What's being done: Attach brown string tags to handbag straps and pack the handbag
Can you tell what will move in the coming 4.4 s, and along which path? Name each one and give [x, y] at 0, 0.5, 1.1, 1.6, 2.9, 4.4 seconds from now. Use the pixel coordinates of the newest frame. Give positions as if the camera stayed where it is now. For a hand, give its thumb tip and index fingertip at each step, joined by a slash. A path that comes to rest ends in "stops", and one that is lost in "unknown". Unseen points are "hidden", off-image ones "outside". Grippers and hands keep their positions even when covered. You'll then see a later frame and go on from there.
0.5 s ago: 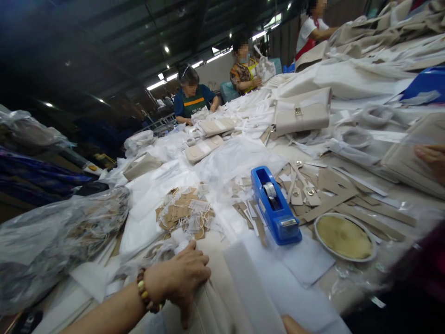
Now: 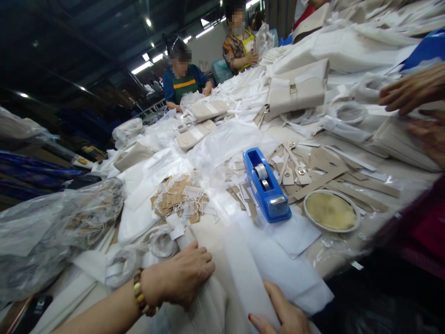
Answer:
cream handbag with coiled straps: [205, 288] [195, 295] [160, 315] outside outside outside
long white foam strip: [247, 278] [233, 252] stops
left hand: [193, 306]/[203, 285] [155, 323]/[180, 312] outside outside outside [117, 328]/outside
right hand: [258, 306]/[253, 275] [228, 297]/[215, 283] outside/[176, 328] [157, 328]/[154, 325] outside outside/[148, 329]

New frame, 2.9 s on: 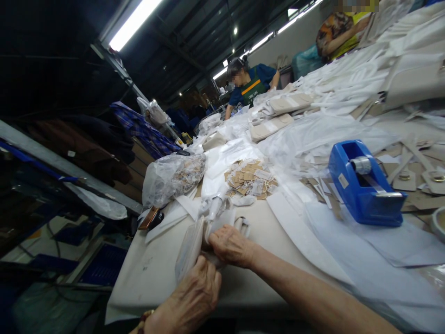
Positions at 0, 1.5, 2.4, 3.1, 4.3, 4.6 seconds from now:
cream handbag with coiled straps: [205, 246] [220, 243] [221, 242] [227, 244] [244, 247] [247, 244]
long white foam strip: [300, 237] [300, 237] [300, 237] [300, 237] [266, 255] [261, 253]
left hand: [209, 282]/[212, 276] [216, 235]/[218, 242] [218, 229]/[220, 237] [242, 245]/[241, 250] [216, 259]/[244, 229] [232, 248]/[258, 234]
right hand: [213, 244]/[213, 245] [227, 247]/[229, 248] [222, 248]/[223, 238] unknown

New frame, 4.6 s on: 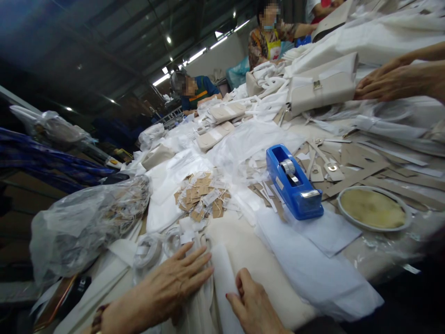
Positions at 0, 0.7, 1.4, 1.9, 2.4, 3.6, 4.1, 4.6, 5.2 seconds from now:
cream handbag with coiled straps: [205, 292] [208, 288] [187, 300] [188, 298] [183, 298] [183, 299] [178, 293] [171, 290] [177, 307]
long white foam strip: [226, 288] [223, 282] [217, 285] [215, 279] [212, 269] [211, 260] [208, 260] hidden hidden
left hand: [186, 309]/[215, 272] [203, 297]/[206, 298] [161, 313]/[153, 270] [163, 311]/[161, 274] [167, 311]/[162, 274] [170, 315]/[164, 275] [169, 315]/[163, 275] [174, 302]/[163, 273] [138, 313]/[142, 291]
right hand: [235, 295]/[236, 290] [234, 298]/[236, 294] [245, 304]/[217, 286] [226, 295]/[224, 308] [218, 302]/[213, 305] [208, 302]/[205, 303] [207, 295]/[211, 259] [181, 289]/[200, 248] [202, 268]/[214, 236]

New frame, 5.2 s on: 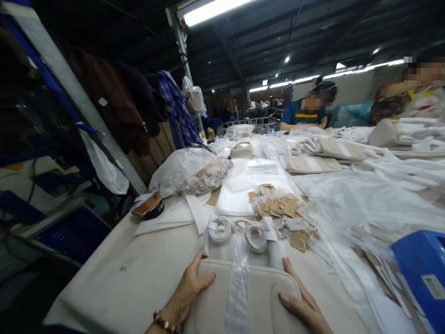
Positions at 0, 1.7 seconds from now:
cream handbag with coiled straps: [240, 297] [242, 251]
left hand: [214, 270]/[206, 251] [190, 239]/[197, 227]
right hand: [287, 290]/[288, 262] [207, 267]/[214, 280]

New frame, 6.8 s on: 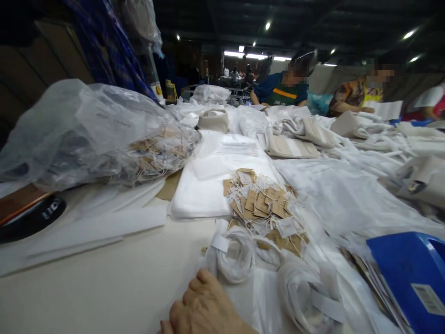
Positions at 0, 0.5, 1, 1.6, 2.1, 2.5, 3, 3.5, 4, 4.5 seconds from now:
cream handbag with coiled straps: [261, 320] [261, 309] [261, 296] [252, 323] outside outside outside outside outside outside

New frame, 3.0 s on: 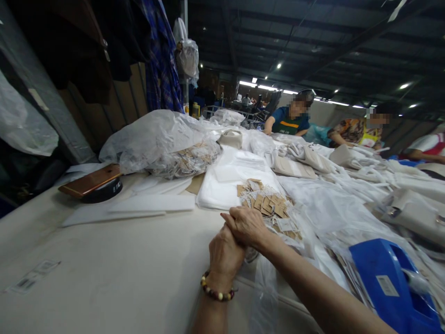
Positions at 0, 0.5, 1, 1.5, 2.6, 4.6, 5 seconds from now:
cream handbag with coiled straps: [264, 311] [262, 317] [264, 312] [263, 318] [267, 322] [304, 276] [304, 270]
left hand: [239, 234]/[235, 229] [240, 241]/[234, 238] [237, 239]/[227, 232] [309, 269]/[305, 264] [312, 267]/[299, 266] [280, 249]/[298, 248] [281, 239]/[291, 237]
right hand: [222, 213]/[231, 219] [225, 213]/[233, 219] [251, 203]/[253, 212] [303, 243]/[311, 254] [294, 236]/[308, 254] unknown

